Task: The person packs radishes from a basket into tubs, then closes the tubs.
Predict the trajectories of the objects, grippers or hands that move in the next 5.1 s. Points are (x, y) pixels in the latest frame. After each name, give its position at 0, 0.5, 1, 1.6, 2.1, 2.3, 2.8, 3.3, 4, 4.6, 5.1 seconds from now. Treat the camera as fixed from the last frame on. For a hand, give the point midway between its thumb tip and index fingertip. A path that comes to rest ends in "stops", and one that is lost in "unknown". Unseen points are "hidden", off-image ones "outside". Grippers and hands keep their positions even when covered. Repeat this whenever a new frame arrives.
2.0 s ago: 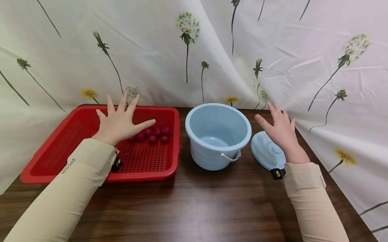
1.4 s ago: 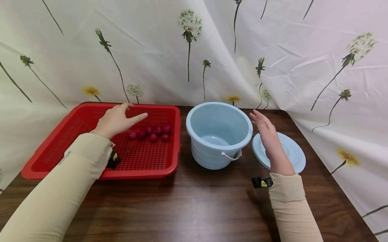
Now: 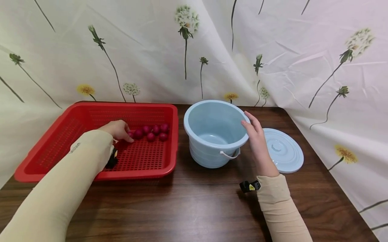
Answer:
small red radish: (132, 134) (132, 130) (140, 123) (152, 115) (162, 111) (168, 109) (187, 104) (201, 105) (212, 112) (211, 114) (222, 142)
left hand: (123, 137) (125, 131) (135, 125) (147, 117) (157, 112) (163, 109) (181, 105) (195, 105) (206, 112) stops

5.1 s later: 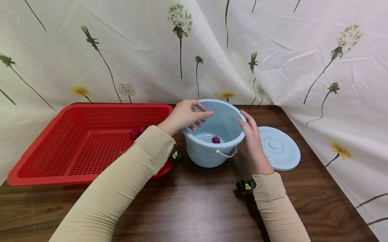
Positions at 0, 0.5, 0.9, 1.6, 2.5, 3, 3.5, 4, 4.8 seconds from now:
left hand: (200, 113) (200, 111) (191, 103) (162, 107) (154, 118) (156, 125) stops

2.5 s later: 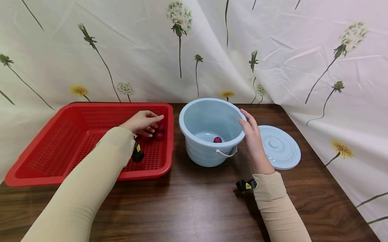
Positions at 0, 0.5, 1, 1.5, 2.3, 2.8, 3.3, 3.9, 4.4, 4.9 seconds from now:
small red radish: hidden hidden hidden (157, 123) (156, 123) (155, 120) (159, 108) (165, 102) (172, 100) (186, 101)
left hand: (154, 118) (155, 125) (156, 125) (156, 126) (156, 126) (157, 122) (158, 109) (161, 101) (168, 100) (180, 102)

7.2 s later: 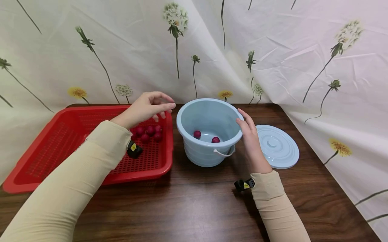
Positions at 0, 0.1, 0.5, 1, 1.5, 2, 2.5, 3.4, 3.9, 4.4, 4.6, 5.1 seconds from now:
small red radish: (133, 135) (133, 135) (133, 135) (133, 135) (133, 135) (133, 135) (132, 134) (135, 121) (145, 111) (161, 102) (169, 101) (185, 104)
left hand: (166, 105) (161, 107) (141, 113) (133, 119) (128, 127) (127, 135) (127, 136) (130, 122) (138, 110) (155, 103) (162, 103) (178, 105)

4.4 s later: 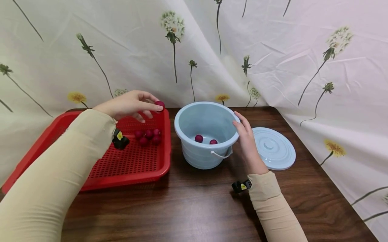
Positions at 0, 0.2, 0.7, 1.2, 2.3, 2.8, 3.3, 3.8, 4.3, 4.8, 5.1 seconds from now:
small red radish: (159, 106) (166, 105) (183, 108) (189, 112) hidden hidden hidden hidden hidden hidden hidden
left hand: (153, 107) (160, 106) (175, 108) (182, 112) (177, 111) (155, 112) (142, 120) (138, 127) (131, 134) stops

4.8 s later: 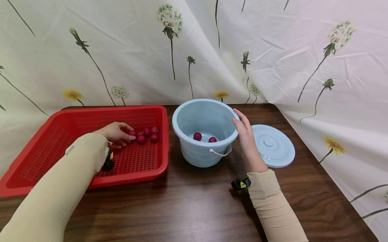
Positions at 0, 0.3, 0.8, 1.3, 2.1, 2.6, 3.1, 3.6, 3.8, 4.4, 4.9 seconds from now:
small red radish: (132, 134) (132, 133) (136, 123) (149, 116) (173, 108) (191, 108) (202, 110) (204, 112) (204, 114) (204, 116) (204, 118)
left hand: (127, 135) (126, 133) (129, 123) (141, 116) (167, 107) (184, 107) (195, 109) (197, 113) (197, 114) (197, 118) (197, 119)

